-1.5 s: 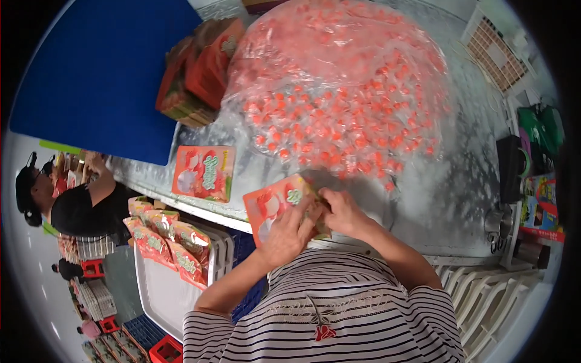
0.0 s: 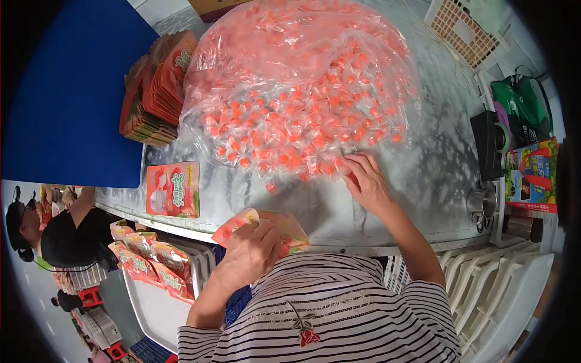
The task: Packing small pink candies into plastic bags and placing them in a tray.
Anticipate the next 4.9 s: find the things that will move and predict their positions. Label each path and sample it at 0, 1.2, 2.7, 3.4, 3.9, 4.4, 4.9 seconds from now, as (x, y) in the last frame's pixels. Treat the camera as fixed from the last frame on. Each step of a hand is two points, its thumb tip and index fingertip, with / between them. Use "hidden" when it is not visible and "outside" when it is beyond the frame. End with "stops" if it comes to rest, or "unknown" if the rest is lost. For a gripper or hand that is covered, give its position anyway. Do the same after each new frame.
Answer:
red printed candy pouch: (261, 231) (265, 230) (287, 219) (286, 220) (276, 225) (260, 228) (262, 230)
handful of wrapped pink candies: (334, 166) (365, 177) (397, 181) (310, 192) hidden hidden hidden
handful of wrapped pink candies: hidden hidden hidden hidden (319, 172) (338, 191) (343, 197)
left hand: (279, 245)/(276, 240) (282, 242)/(281, 239) (304, 223)/(308, 213) (303, 227)/(307, 217) (287, 238)/(290, 230) (257, 229)/(257, 225) (259, 233)/(259, 229)
right hand: (347, 178)/(345, 161) (385, 170)/(384, 161) (385, 181)/(387, 172) (326, 194)/(316, 186) (329, 174)/(325, 168) (335, 191)/(331, 177) (360, 172)/(350, 166)

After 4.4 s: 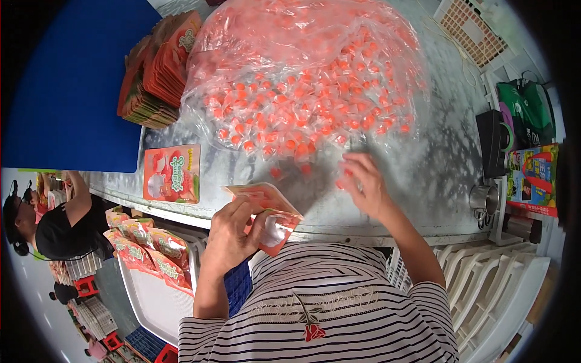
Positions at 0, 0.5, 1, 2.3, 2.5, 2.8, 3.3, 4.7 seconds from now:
red printed candy pouch: (266, 214) (268, 216) (269, 214) (271, 214) (279, 211) (288, 207) (290, 208) (249, 207)
handful of wrapped pink candies: (345, 179) (350, 185) (337, 184) (346, 189) (354, 185) (351, 178) (319, 182) hidden
left hand: (263, 215)/(262, 210) (264, 219)/(265, 214) (265, 216)/(266, 212) (275, 220)/(275, 215) (287, 217)/(287, 211) (310, 216)/(311, 207) (312, 215)/(309, 210) (246, 223)/(242, 219)
right hand: (342, 179)/(339, 164) (368, 161)/(358, 154) (340, 179)/(329, 165) (336, 198)/(337, 180) (349, 185)/(347, 175) (348, 155)/(341, 151) (326, 184)/(322, 174) (312, 179)/(303, 165)

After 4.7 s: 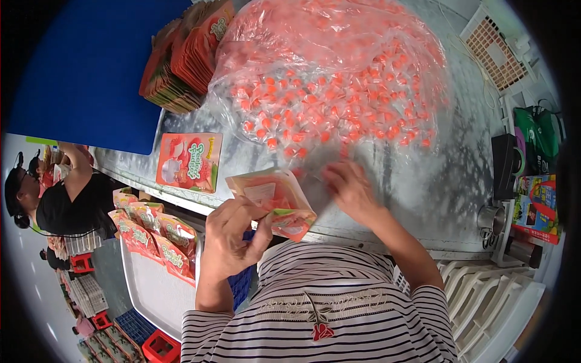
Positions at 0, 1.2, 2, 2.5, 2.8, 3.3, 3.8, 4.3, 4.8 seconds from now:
red printed candy pouch: (272, 202) (280, 196) (283, 197) (301, 199) (303, 197) (291, 195) (306, 195) (345, 216) (345, 239)
handful of wrapped pink candies: (338, 172) (347, 182) (368, 186) (383, 188) (354, 188) (312, 183) hidden hidden hidden
left hand: (268, 218)/(264, 214) (271, 208)/(267, 209) (278, 211)/(276, 207) (300, 212)/(299, 208) (322, 221)/(323, 214) (308, 212)/(311, 204) (299, 230)/(278, 198) (319, 226)/(336, 198) (337, 238)/(348, 207)
right hand: (331, 180)/(324, 165) (344, 177)/(346, 157) (335, 219)/(339, 187) (376, 179)/(374, 177) (339, 187)/(340, 180) (321, 182)/(316, 162) (336, 218)/(330, 216) (363, 254)/(361, 234) (358, 269)/(366, 248)

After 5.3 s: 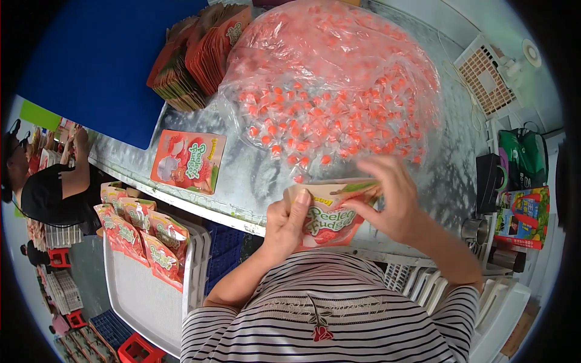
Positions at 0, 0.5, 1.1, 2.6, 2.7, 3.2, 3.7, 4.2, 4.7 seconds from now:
red printed candy pouch: (329, 213) (330, 215) (331, 215) (140, 250) (150, 241) (147, 241) (148, 248) stops
red printed candy pouch: (188, 161) (188, 161) (188, 161) (188, 161) (188, 161) (188, 161) (185, 155) (241, 182) (280, 213)
left hand: (308, 195)/(322, 198) (314, 196)/(317, 200) (323, 200)/(322, 192) (162, 251)/(140, 251) (178, 242)/(154, 244) (163, 249)/(150, 247) (217, 183)/(210, 171) (276, 207)/(270, 213) (317, 232)/(314, 224)
right hand: (350, 204)/(352, 178) (355, 192)/(350, 189) (344, 200)/(338, 195) (207, 239)/(207, 238) (221, 228)/(222, 227) (220, 165)/(224, 172) (240, 170)/(240, 174) (275, 187)/(278, 191) (321, 212)/(325, 213)

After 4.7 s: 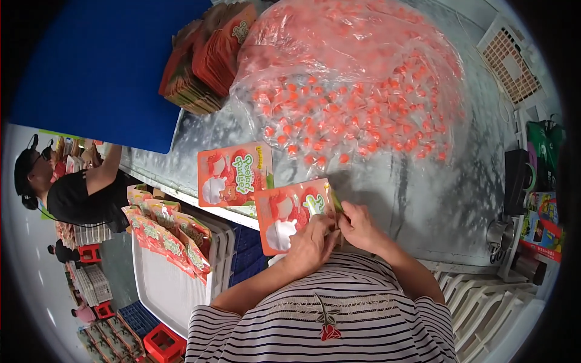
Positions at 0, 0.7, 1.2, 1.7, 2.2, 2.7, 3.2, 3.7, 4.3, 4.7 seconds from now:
red printed candy pouch: (295, 215) (297, 216) (292, 226) (300, 221) (297, 220) (290, 224) stops
handful of wrapped pink candies: hidden hidden hidden hidden hidden (394, 189) (391, 191) (400, 206) (393, 211) (396, 211)
left hand: (333, 233)/(330, 226) (320, 242)/(322, 227) (314, 251)/(323, 239) (320, 235)/(322, 228) (315, 232)/(314, 226) (306, 226)/(303, 218) (308, 226)/(307, 220) (311, 228)/(308, 220) (310, 229)/(308, 221) (306, 226)/(304, 221)
right hand: (338, 213)/(343, 213) (334, 216)/(335, 210) (333, 208)/(326, 201) (377, 152)/(384, 128) (369, 205)/(378, 173) (417, 178)/(416, 164) (384, 201)/(389, 183) (361, 220)/(369, 191) (373, 221)/(379, 200) (419, 203)/(426, 183)

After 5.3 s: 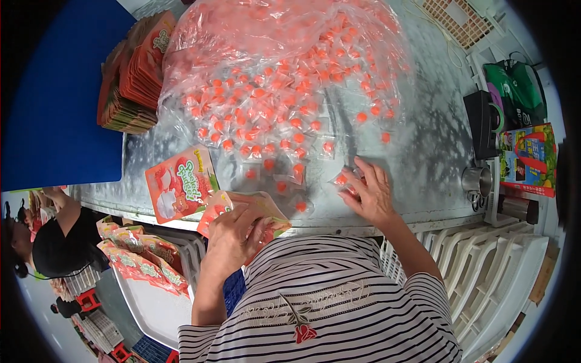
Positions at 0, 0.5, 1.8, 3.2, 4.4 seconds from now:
red printed candy pouch: (243, 223) (248, 219) (251, 217) (253, 212) (224, 232)
handful of wrapped pink candies: (350, 182) (358, 183) (314, 191) (275, 204) hidden
left hand: (265, 223)/(260, 217) (272, 223)/(271, 216) (302, 226)/(309, 215) (279, 228)/(274, 221) (243, 244)/(238, 241)
right hand: (342, 194)/(344, 172) (352, 181)/(352, 176) (289, 181)/(296, 185) (373, 199)/(375, 194) (316, 164)/(299, 158)

